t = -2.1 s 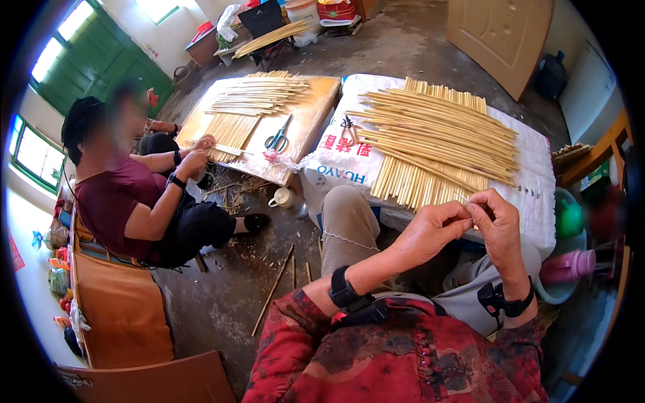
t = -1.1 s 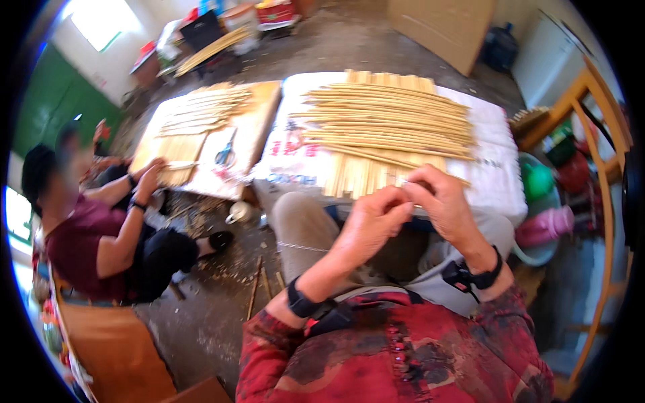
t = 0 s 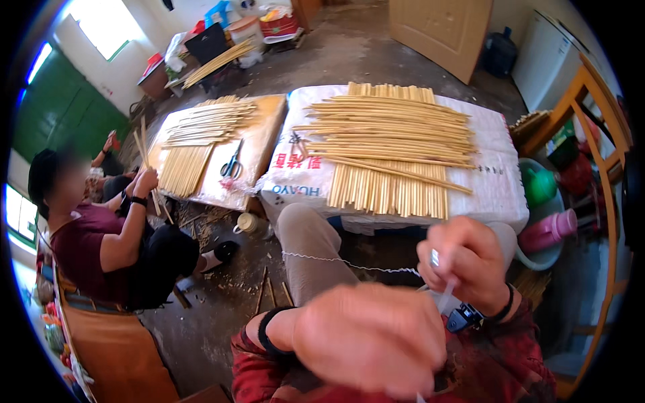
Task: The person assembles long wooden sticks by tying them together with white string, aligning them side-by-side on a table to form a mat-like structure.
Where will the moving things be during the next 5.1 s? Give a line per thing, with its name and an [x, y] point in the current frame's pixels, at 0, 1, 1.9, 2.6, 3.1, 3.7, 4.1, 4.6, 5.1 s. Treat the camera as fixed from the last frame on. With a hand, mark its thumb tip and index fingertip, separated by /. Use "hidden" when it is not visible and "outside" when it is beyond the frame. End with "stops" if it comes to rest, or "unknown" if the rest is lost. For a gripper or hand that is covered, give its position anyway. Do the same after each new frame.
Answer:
white string: [363, 267] [346, 299] [319, 254] [315, 259] [308, 258] [315, 257] [322, 252] [321, 254] [317, 255]
metal sewing needle: hidden [571, 307] hidden [416, 226] [418, 224] [417, 224] [417, 224] [415, 220] [406, 218]
left hand: [394, 379]/[409, 372] outside [397, 206]/[402, 205] [404, 208]/[410, 207] [411, 209]/[416, 211] [412, 205]/[416, 206] [408, 209]/[413, 207] [404, 204]/[410, 200] [389, 199]/[398, 198]
right hand: [440, 251]/[437, 263] [532, 346]/[520, 347] [406, 210]/[404, 190] [409, 203]/[410, 201] [438, 181]/[430, 181] [422, 190]/[422, 193] [419, 207]/[405, 190] [422, 187]/[422, 189] [409, 212]/[410, 206]

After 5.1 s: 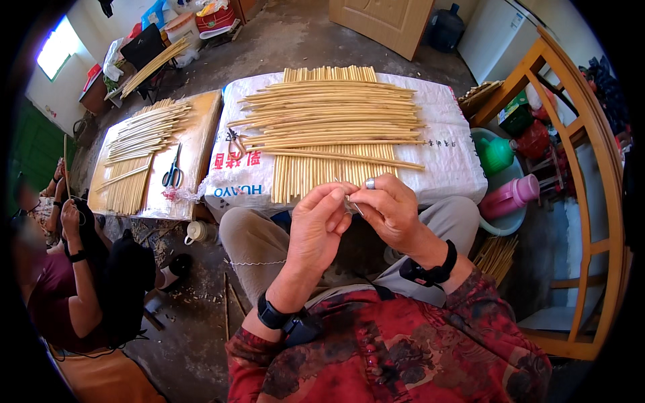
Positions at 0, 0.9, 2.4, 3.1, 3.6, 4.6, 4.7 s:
white string: [266, 263] [241, 264] [270, 261] [270, 260] [266, 262] [332, 244] [331, 243]
metal sewing needle: [357, 210] [292, 219] [343, 214] [346, 216] [347, 235] [356, 197] hidden
left hand: [336, 191]/[345, 189] [285, 226]/[287, 227] [340, 217]/[338, 219] [343, 217]/[341, 218] [342, 218]/[343, 220] [359, 174]/[362, 182] [346, 171]/[349, 180]
right hand: [359, 202]/[360, 196] [306, 227]/[300, 227] [349, 220]/[343, 222] [351, 225]/[345, 227] [354, 217]/[350, 212] [378, 194]/[377, 196] [399, 188]/[399, 188]

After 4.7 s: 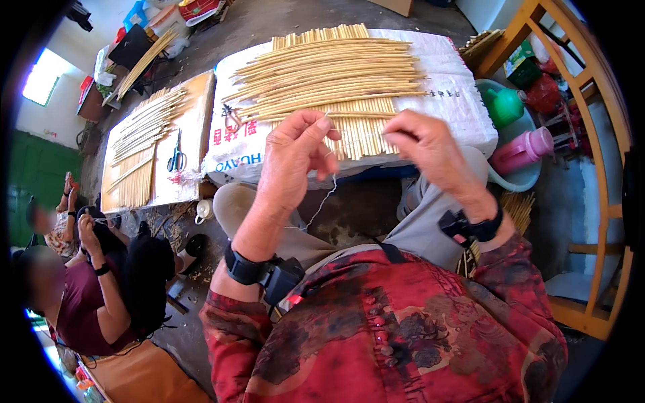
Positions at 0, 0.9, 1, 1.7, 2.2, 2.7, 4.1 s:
white string: [322, 201] [363, 168] [377, 168] [358, 123] [366, 95] [342, 100] [384, 114]
left hand: [330, 124]/[335, 133] [250, 205]/[252, 209] [257, 194]/[258, 197] [357, 121]/[355, 123] [353, 123]/[361, 125] [328, 97]/[338, 92] [337, 107]/[337, 93]
right hand: [391, 137]/[391, 137] [500, 140]/[501, 138] [501, 153]/[503, 152] [362, 127]/[360, 124] [374, 94]/[373, 99] [360, 113]/[360, 118] [390, 112]/[389, 118]

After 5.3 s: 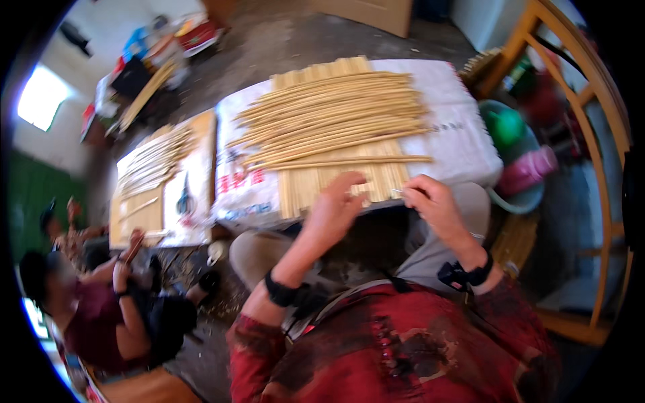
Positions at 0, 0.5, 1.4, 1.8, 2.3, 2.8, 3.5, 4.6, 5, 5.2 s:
white string: [400, 195] [407, 213] [417, 202] [420, 213] [440, 214] [453, 222] [449, 229] [485, 205] [501, 203] [507, 202]
left hand: [373, 196]/[373, 179] [402, 207]/[398, 213] [287, 176]/[288, 183] [284, 186]/[285, 194] [330, 210]/[327, 211] [358, 197]/[357, 189] [465, 177]/[465, 185] [385, 236]/[386, 243] [391, 236]/[392, 237] [420, 238]/[425, 224]
right hand: [405, 192]/[405, 196] [415, 205]/[414, 208] [499, 218]/[495, 214] [504, 228]/[500, 224] [525, 221]/[524, 219] [536, 216]/[536, 212] [502, 170]/[499, 166] [590, 158]/[584, 149] [590, 160]/[584, 149] [597, 164]/[591, 153]

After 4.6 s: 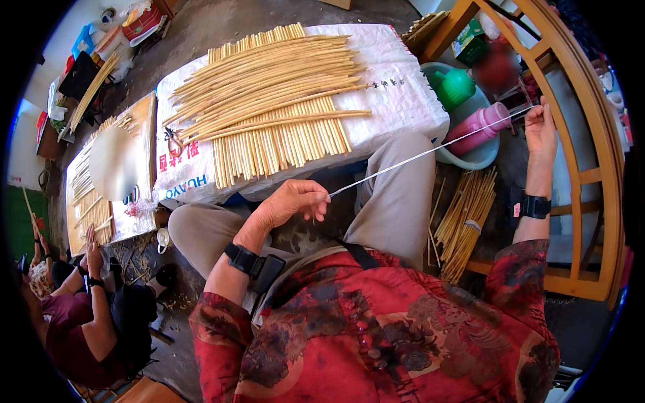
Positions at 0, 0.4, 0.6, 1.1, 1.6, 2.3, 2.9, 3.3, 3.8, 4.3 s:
white string: [431, 150] [452, 152] [456, 145] [453, 154] [430, 158] [433, 158] [446, 170] [314, 181] [304, 182] [355, 140]
metal sewing needle: [527, 97] [526, 93] [532, 101] [542, 111] [537, 102] hidden hidden [305, 68] [302, 94] [336, 82]
left hand: [323, 192]/[327, 201] [332, 193]/[334, 195] [364, 192]/[368, 177] [353, 189]/[350, 190] [301, 199]/[297, 197] [282, 210]/[277, 209] [321, 125]/[324, 103] [311, 117]/[323, 87] [303, 106]/[317, 108] [340, 107]/[352, 94]
right hand: [547, 104]/[540, 96] [548, 106]/[540, 96] [556, 109]/[549, 99] [558, 123]/[552, 114] [548, 122]/[543, 115] [561, 119]/[554, 109] [451, 63]/[419, 69] [327, 90]/[308, 106] [325, 117]/[317, 125] [348, 103]/[337, 105]

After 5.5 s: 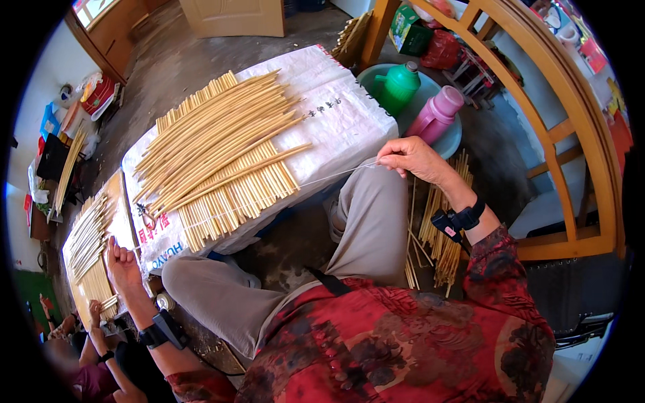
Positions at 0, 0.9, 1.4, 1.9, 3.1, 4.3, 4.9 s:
white string: [272, 196] [316, 226] [307, 212] [320, 218] [326, 222] [344, 214] [347, 203]
left hand: [109, 243]/[111, 233] [308, 208]/[312, 203] [280, 207]/[283, 207] [312, 211]/[317, 198] [321, 214]/[322, 212] [337, 214]/[336, 213] [337, 213]/[338, 211]
right hand: [383, 161]/[381, 164] [315, 203]/[313, 205] [336, 214]/[335, 218] [332, 207]/[329, 209] [344, 194]/[337, 208] [354, 208]/[347, 206] [355, 208]/[345, 201]

